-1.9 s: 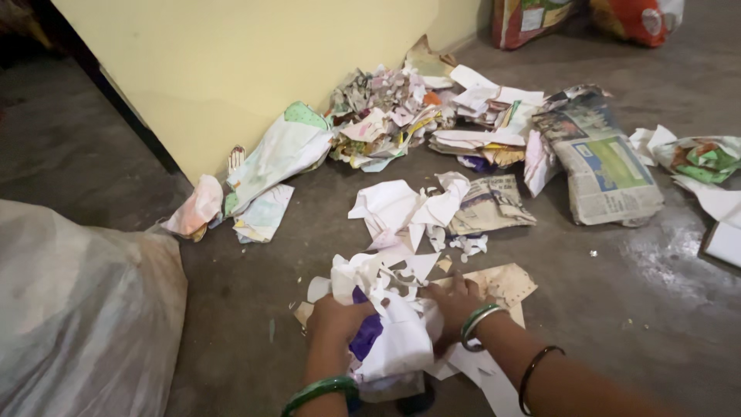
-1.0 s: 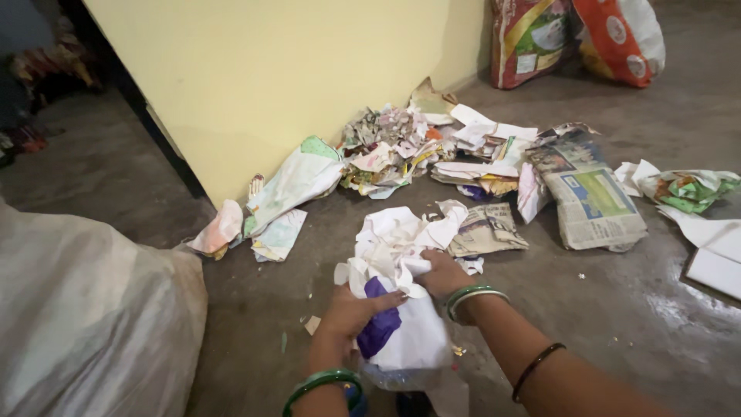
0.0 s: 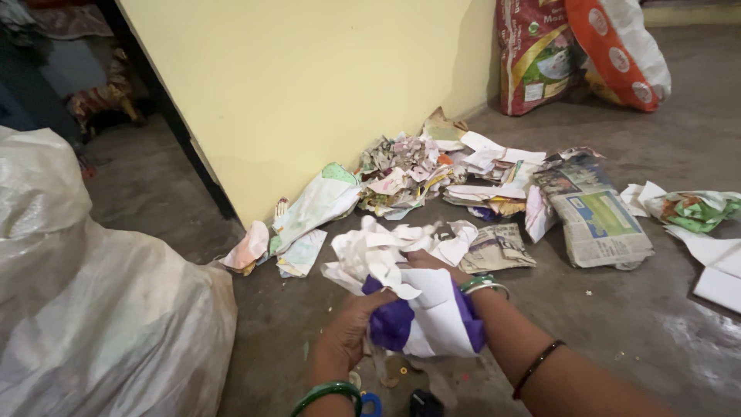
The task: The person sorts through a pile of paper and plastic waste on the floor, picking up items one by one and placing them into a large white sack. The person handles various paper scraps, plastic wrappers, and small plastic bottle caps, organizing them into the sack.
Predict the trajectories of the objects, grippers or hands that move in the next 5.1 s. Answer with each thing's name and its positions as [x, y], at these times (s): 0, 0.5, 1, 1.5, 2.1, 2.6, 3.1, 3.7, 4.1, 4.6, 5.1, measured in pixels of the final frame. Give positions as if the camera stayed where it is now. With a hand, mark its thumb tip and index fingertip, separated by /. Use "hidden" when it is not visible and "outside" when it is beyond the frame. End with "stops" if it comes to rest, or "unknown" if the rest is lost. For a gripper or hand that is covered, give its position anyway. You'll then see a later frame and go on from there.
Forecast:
bundle of white and purple paper scraps: [411, 301] [391, 267] [365, 255] [385, 286] [198, 164] outside outside [5, 298] outside outside hidden
large white woven sack: [104, 307] [104, 307] [104, 307] [104, 307] [104, 307] [104, 307] [104, 307] [94, 272] [165, 369] stops
left hand: [392, 293]/[399, 287] [365, 260]/[366, 246] [344, 246]/[342, 243] [370, 265]/[379, 272] [197, 132]/[213, 140] outside outside outside outside [40, 115]/[29, 116] [249, 114]/[242, 108]
right hand: [401, 270]/[397, 268] [425, 237]/[409, 253] [418, 250]/[379, 282] [388, 243]/[376, 246] [208, 167]/[203, 143] outside outside [56, 313]/[78, 286] [5, 293]/[30, 261] [67, 146]/[41, 152] [284, 134]/[279, 137]

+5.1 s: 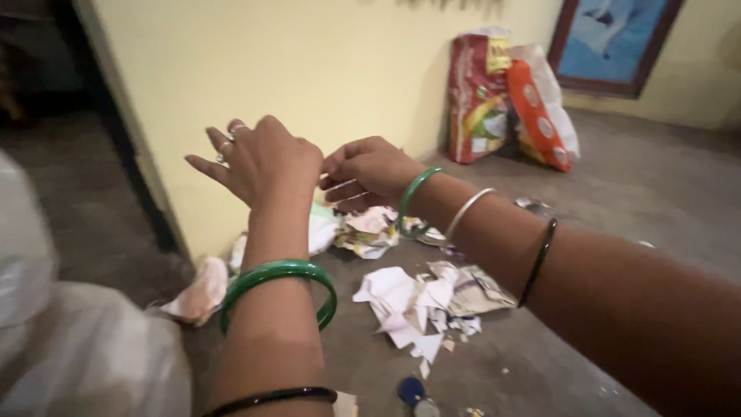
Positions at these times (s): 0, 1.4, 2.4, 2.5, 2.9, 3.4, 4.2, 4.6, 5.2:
bunch of blue and grey plastic caps and rings: [417, 397] [417, 397] [417, 397] [417, 397] [417, 397] outside [402, 369] [429, 405] [428, 413]
left hand: [296, 147]/[282, 140] outside outside outside outside outside [419, 364]/[389, 361] [424, 393]/[400, 395] outside/[384, 397]
right hand: [333, 171]/[326, 174] outside outside outside outside outside [413, 384]/[400, 354] [431, 406]/[417, 364] outside/[418, 365]

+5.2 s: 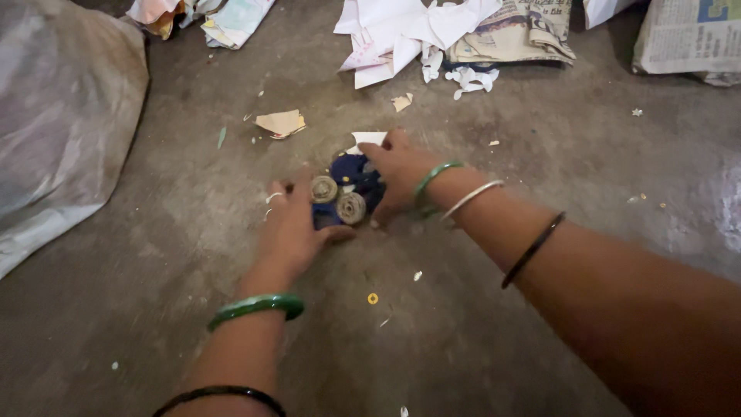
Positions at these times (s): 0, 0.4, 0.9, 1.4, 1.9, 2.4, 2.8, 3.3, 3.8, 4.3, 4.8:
large white woven sack: [64, 122] [64, 122] [64, 122] [64, 122] [64, 122] [64, 122] outside outside outside outside outside
bunch of blue and grey plastic caps and rings: [345, 191] [348, 184] [346, 143] outside outside outside stops
left hand: [351, 235]/[308, 165] [358, 217]/[315, 178] [310, 92]/[332, 108] outside outside outside outside outside outside unknown
right hand: [378, 229]/[361, 142] [362, 211]/[358, 148] [361, 163]/[358, 109] outside unknown

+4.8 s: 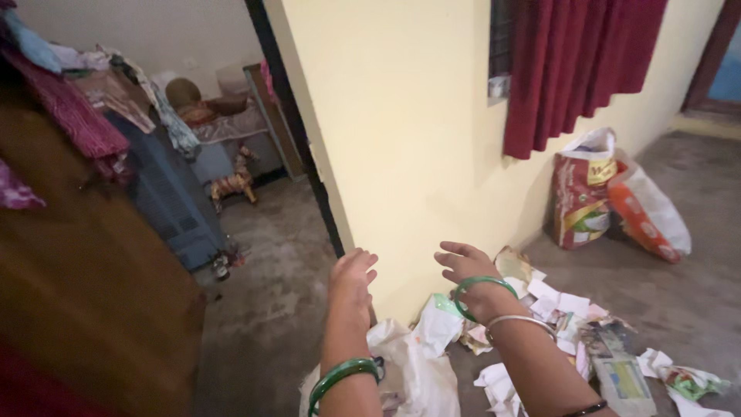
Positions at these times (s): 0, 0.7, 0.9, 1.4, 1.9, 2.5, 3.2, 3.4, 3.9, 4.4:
long torn white paper sheet: hidden hidden hidden hidden hidden [692, 338] [692, 338] [740, 356] outside outside
left hand: [369, 252]/[362, 249] [554, 218]/[525, 218] [592, 229]/[554, 228] [583, 160]/[550, 163] [614, 157]/[578, 165] [669, 243]/[632, 238] [705, 346]/[667, 321] [701, 361]/[675, 339] [731, 378]/[703, 367] outside
right hand: [437, 256]/[440, 248] [653, 215]/[632, 205] [704, 219]/[678, 211] [653, 159]/[638, 157] [665, 161]/[654, 170] [689, 276]/[711, 283] [723, 407]/[711, 376] [716, 405]/[717, 385] outside outside

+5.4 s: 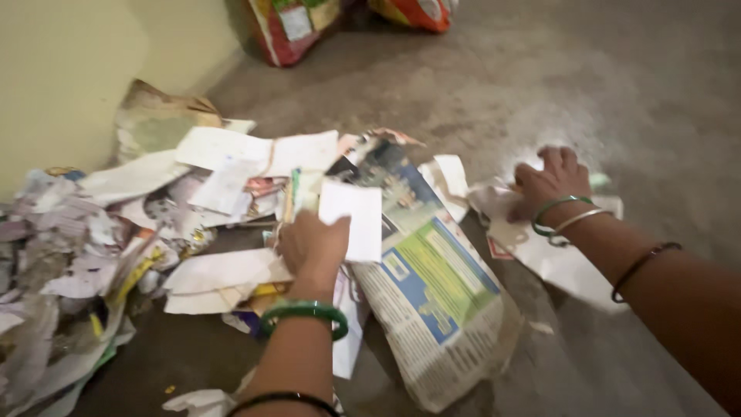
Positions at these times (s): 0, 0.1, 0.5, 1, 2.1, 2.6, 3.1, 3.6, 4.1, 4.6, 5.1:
folded newspaper with green and blue advert: [428, 278] [428, 278] [428, 278] [370, 305] hidden hidden hidden hidden hidden hidden hidden
folded white rectangular paper: [351, 220] [349, 233] [359, 248] [349, 225] hidden hidden hidden hidden hidden hidden hidden
long torn white paper sheet: [567, 255] [555, 261] [433, 225] [392, 249] outside hidden hidden hidden hidden hidden hidden
crumpled green, orange and white wrapper: [567, 180] [552, 178] [490, 173] [405, 166] hidden hidden hidden hidden hidden hidden hidden
left hand: [350, 219]/[318, 222] [346, 233]/[311, 240] [360, 245]/[271, 237] [360, 213]/[313, 244] unknown
right hand: [511, 220]/[519, 179] [519, 214]/[526, 184] [445, 189]/[467, 199] [413, 202]/[407, 224] unknown

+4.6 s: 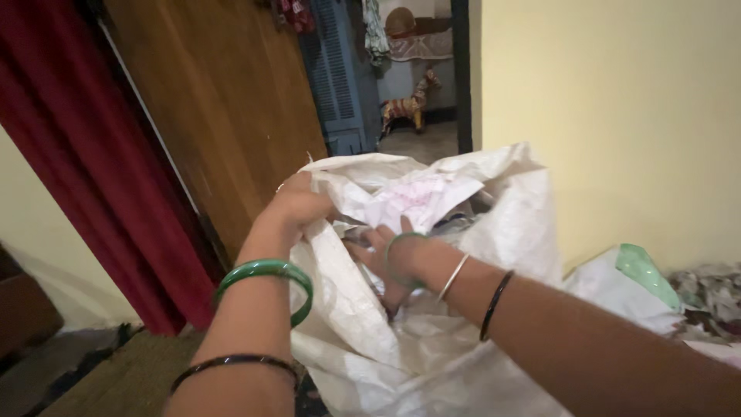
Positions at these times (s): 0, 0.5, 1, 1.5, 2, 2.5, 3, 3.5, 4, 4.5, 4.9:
large white woven sack: [423, 284] [461, 317] [482, 306] [457, 283] [618, 282] stops
folded newspaper with green and blue advert: [365, 237] [448, 266] hidden hidden hidden hidden hidden hidden hidden hidden hidden
heap of shredded newspaper scraps: [709, 303] [709, 303] [709, 303] [709, 303] [709, 303] [709, 303] outside [737, 292] outside outside outside
left hand: [333, 213]/[329, 190] [400, 254]/[389, 251] [523, 256]/[472, 263] [525, 266]/[468, 254] [703, 132]/[649, 113] [733, 241]/[638, 239] [677, 286]/[600, 300] [703, 279]/[672, 294] [712, 259]/[708, 281] [739, 259]/[723, 279] outside
right hand: [393, 318]/[346, 242] [529, 292]/[460, 252] [610, 200]/[584, 204] [624, 223]/[588, 224] [729, 155]/[712, 134] outside outside [731, 293]/[740, 293] outside/[724, 290] outside outside

